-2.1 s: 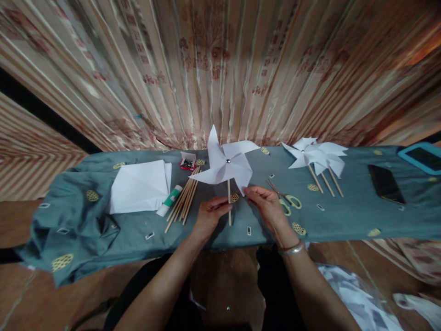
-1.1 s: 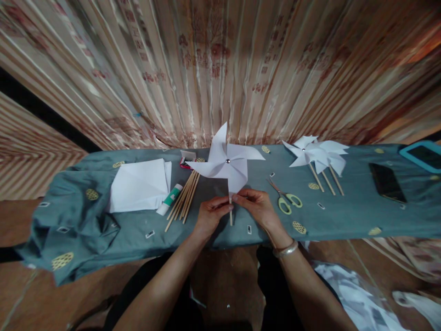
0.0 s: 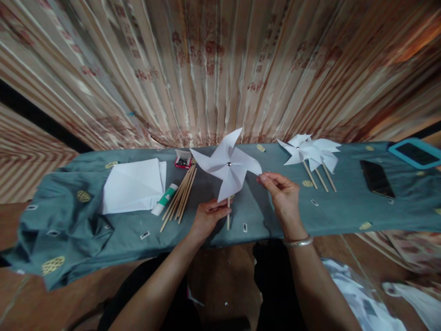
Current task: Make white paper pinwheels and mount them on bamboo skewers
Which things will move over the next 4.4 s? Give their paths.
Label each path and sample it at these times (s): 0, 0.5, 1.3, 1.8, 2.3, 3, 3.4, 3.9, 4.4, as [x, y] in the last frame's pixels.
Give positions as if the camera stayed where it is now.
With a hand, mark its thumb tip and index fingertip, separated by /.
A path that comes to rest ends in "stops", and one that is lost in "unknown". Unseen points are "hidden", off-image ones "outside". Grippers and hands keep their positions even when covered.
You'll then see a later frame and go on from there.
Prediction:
white paper pinwheel on a bamboo skewer: [229, 166] [224, 163] [225, 163] [232, 163] [233, 163] [232, 163] [238, 166] [239, 167] [233, 162]
left hand: [234, 211]/[232, 202] [231, 207]/[229, 199] [230, 208]/[230, 200] [234, 213]/[232, 204] [236, 213]/[232, 205] [234, 211]/[232, 204] [236, 216]/[234, 209] [235, 217]/[235, 210] [233, 212]/[231, 205]
right hand: [260, 176]/[261, 176] [246, 184]/[245, 187] [226, 198]/[227, 194] [227, 197]/[231, 190] [248, 184]/[249, 179] [237, 189]/[237, 190] [275, 170]/[279, 167] [274, 170]/[274, 168] [259, 177]/[262, 173]

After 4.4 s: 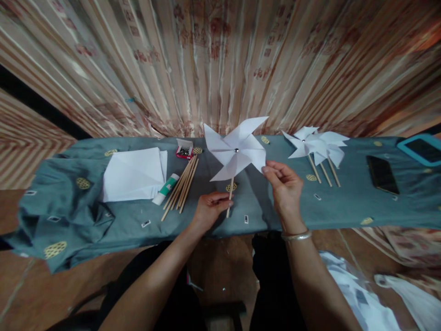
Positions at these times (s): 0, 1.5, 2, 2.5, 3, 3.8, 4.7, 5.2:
right hand: [263, 168]/[266, 164] [230, 183]/[232, 187] [276, 165]/[279, 159] [270, 166]/[274, 158] [258, 170]/[262, 164] [245, 177]/[247, 174] [235, 181]/[236, 182] [231, 183]/[232, 184]

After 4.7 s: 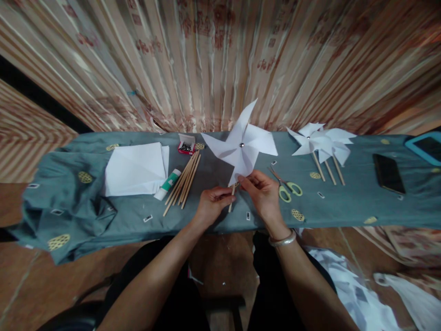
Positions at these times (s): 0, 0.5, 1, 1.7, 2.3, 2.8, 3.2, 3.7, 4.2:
white paper pinwheel on a bamboo skewer: [242, 147] [243, 148] [241, 146] [246, 151] [238, 145] [238, 144] [240, 145] [240, 143] [263, 128]
left hand: [236, 199]/[237, 193] [237, 200]/[238, 195] [236, 199]/[236, 192] [238, 203]/[238, 197] [235, 197]/[234, 190] [235, 197]/[234, 190] [236, 198]/[236, 192] [238, 197]/[237, 192] [243, 193]/[240, 182]
right hand: [238, 177]/[239, 178] [233, 179]/[234, 180] [255, 168]/[252, 177] [273, 163]/[277, 157] [253, 170]/[257, 165] [241, 176]/[244, 174] [235, 179]/[240, 184] [232, 181]/[235, 183] [251, 169]/[254, 169]

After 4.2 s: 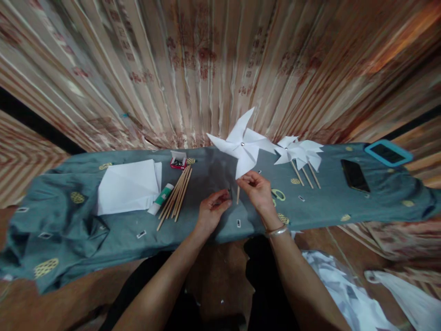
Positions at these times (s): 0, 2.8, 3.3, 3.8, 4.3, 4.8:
white paper pinwheel on a bamboo skewer: [243, 146] [281, 153] stops
white square paper sheet: [127, 187] [106, 196] [105, 196] [163, 163] [223, 198] [226, 202]
right hand: [237, 180]/[240, 180] [132, 204]/[136, 201] [130, 202]/[139, 204] [186, 169]/[192, 172] [242, 214]/[234, 209] [242, 207]/[238, 205]

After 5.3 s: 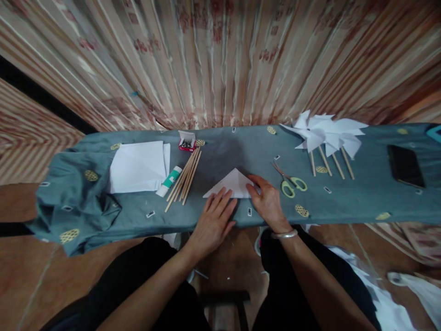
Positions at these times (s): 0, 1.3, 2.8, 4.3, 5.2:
left hand: [232, 219]/[236, 200] [237, 225]/[235, 201] [236, 222]/[234, 198] [239, 206]/[213, 176] [222, 208]/[209, 180]
right hand: [249, 184]/[247, 177] [247, 183]/[242, 178] [262, 203]/[250, 191] [246, 221]/[240, 196] [243, 214]/[232, 207]

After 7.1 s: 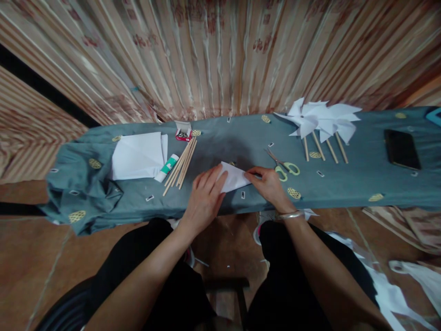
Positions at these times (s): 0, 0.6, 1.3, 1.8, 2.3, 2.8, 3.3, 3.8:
left hand: [223, 194]/[228, 177] [238, 206]/[236, 183] [238, 206]/[235, 182] [237, 208]/[235, 183] [232, 209]/[231, 185] [204, 223]/[205, 198] [211, 207]/[207, 187] [208, 191]/[203, 175]
right hand: [246, 173]/[244, 176] [246, 174]/[244, 175] [246, 173]/[245, 175] [244, 174]/[244, 171] [246, 183]/[247, 168] [261, 180]/[256, 168] [251, 179]/[252, 168] [255, 182]/[252, 181]

